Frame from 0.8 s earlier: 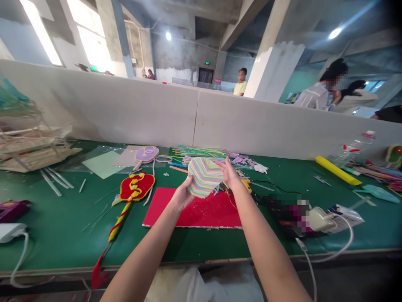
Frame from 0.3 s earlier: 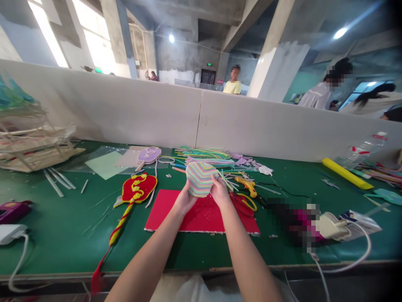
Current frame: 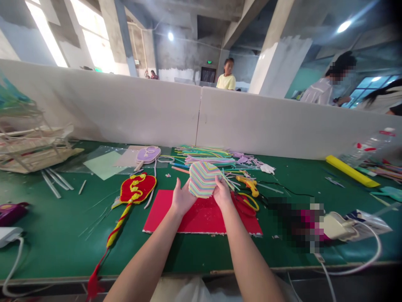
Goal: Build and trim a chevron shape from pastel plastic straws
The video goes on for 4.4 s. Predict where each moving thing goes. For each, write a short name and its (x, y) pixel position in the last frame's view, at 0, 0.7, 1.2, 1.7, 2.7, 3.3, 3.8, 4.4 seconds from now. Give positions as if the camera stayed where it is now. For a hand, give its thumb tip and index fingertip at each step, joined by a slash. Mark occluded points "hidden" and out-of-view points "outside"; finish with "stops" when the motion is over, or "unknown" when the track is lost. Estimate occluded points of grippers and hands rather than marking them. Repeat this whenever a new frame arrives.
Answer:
pastel striped chevron piece: (204, 179) (189, 185) (197, 190) (201, 189) (200, 199) (200, 192) stops
left hand: (180, 177)/(196, 173) (177, 176)/(193, 171) (188, 179)/(195, 174) (189, 178)/(196, 174) (185, 178)/(185, 182) (174, 174)/(184, 178) (196, 182)/(198, 179) (197, 183)/(200, 180)
right hand: (215, 176)/(213, 172) (206, 175)/(194, 169) (221, 165)/(209, 162) (229, 169)/(226, 165) (205, 184)/(202, 184) (209, 180)/(206, 179) (233, 171)/(221, 166) (226, 171)/(222, 168)

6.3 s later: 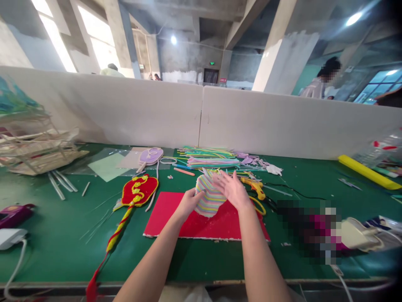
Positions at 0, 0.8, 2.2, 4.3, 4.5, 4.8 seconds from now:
pastel striped chevron piece: (209, 195) (211, 204) (212, 210) (201, 187) (203, 192) (204, 194)
left hand: (205, 191)/(206, 192) (192, 179)/(196, 179) (192, 180)/(190, 187) (186, 177)/(191, 177) (193, 181)/(193, 178) (198, 184)/(196, 179)
right hand: (240, 171)/(235, 168) (215, 185)/(212, 187) (213, 190)/(211, 192) (212, 180)/(210, 177) (213, 180)/(210, 178) (219, 176)/(218, 174)

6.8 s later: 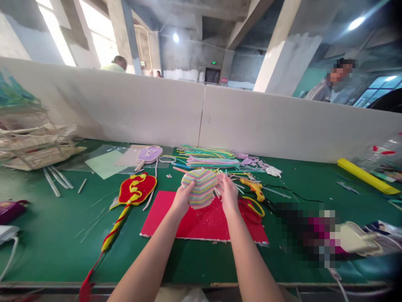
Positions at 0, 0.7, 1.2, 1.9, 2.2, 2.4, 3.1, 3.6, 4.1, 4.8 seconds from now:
pastel striped chevron piece: (200, 188) (208, 184) (214, 174) (205, 173) (211, 172) (226, 172) (211, 177) (207, 178) (196, 177) (174, 178)
red and yellow scissors: (251, 206) (251, 206) (251, 206) (251, 206) (251, 206) (251, 206) (251, 206) (251, 206) (251, 206) (243, 198)
left hand: (198, 181)/(198, 179) (178, 174)/(179, 168) (199, 202)/(204, 207) (193, 168)/(191, 163) (221, 196)/(228, 188) (196, 176)/(201, 174) (191, 176)/(197, 177) (203, 170)/(203, 171) (199, 170)/(196, 172) (165, 182)/(168, 175)
right hand: (226, 175)/(222, 172) (214, 175)/(212, 173) (228, 166)/(222, 166) (225, 164)/(224, 166) (218, 165)/(215, 169) (225, 168)/(229, 171) (222, 170)/(217, 168) (237, 173)/(225, 177) (239, 174)/(231, 179) (249, 208)/(249, 201)

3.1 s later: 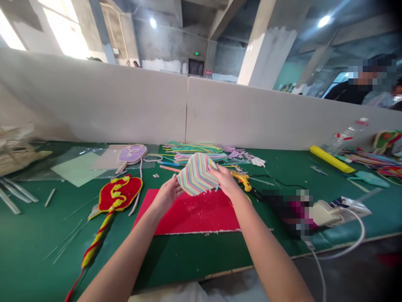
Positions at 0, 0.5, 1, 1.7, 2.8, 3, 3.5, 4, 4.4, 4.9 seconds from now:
pastel striped chevron piece: (199, 174) (195, 175) (183, 176) (161, 179) (139, 185) stops
red and yellow scissors: (247, 199) (247, 199) (247, 199) (235, 196) (215, 198) (226, 189) (223, 189) (213, 185) stops
yellow hot glue gun: (242, 180) (242, 180) (242, 180) (242, 180) (242, 180) (242, 180) (242, 180) (241, 178) (255, 174) (261, 176)
left hand: (178, 176)/(184, 176) (190, 168)/(190, 169) (186, 168)/(183, 171) (151, 184)/(153, 176) (146, 184)/(148, 180) stops
right hand: (209, 167)/(205, 164) (225, 168)/(213, 173) (226, 169)/(219, 174) (237, 200)/(237, 193) (215, 200)/(218, 197) (228, 192)/(229, 189) (228, 189)/(227, 186) (244, 182)/(249, 185) (259, 182)/(263, 185) (228, 177)/(229, 177)

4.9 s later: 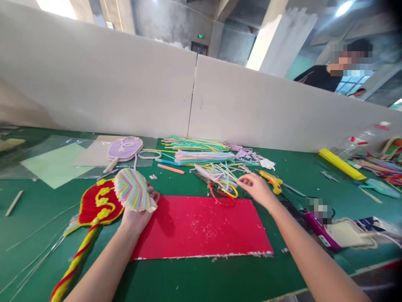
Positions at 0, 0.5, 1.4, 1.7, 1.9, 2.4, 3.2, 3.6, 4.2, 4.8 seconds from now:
pastel striped chevron piece: (134, 190) (134, 191) (214, 186) (249, 173) (236, 190) (233, 186) (252, 198) (217, 220) (259, 215) (218, 219)
red rectangular board: (200, 226) (200, 226) (200, 226) (200, 226) (205, 227) (200, 227) (206, 221) (205, 222) (197, 221) (197, 230)
red and yellow scissors: (219, 190) (213, 181) (226, 178) (230, 176) stops
left hand: (140, 188)/(145, 185) (140, 188)/(146, 185) (183, 192)/(189, 191) (170, 201)/(172, 194) (162, 201)/(168, 195) (149, 215)/(139, 210) (150, 190)/(153, 188) (151, 191)/(154, 191) (137, 197)/(142, 195) (141, 213)/(142, 216)
right hand: (239, 183)/(239, 182) (214, 190)/(213, 192) (223, 184)/(229, 170) (252, 176)/(250, 171) (247, 185)/(242, 178) (231, 195)/(233, 199) (257, 186)/(259, 187) (233, 197)/(230, 195) (266, 202)/(263, 198) (231, 209)/(225, 203)

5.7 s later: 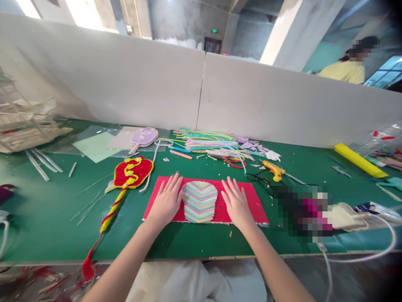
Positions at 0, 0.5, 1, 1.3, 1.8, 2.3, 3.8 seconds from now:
pastel striped chevron piece: (200, 201) (200, 201) (200, 201) (200, 201) (200, 201) (199, 205) (199, 173)
left hand: (183, 191)/(184, 179) (194, 179)/(194, 169) (236, 178)/(240, 160) (189, 181)/(191, 167) (194, 201)/(195, 185) (185, 193)/(184, 183) (200, 180)/(202, 176)
right hand: (223, 193)/(222, 181) (212, 181)/(212, 166) unknown

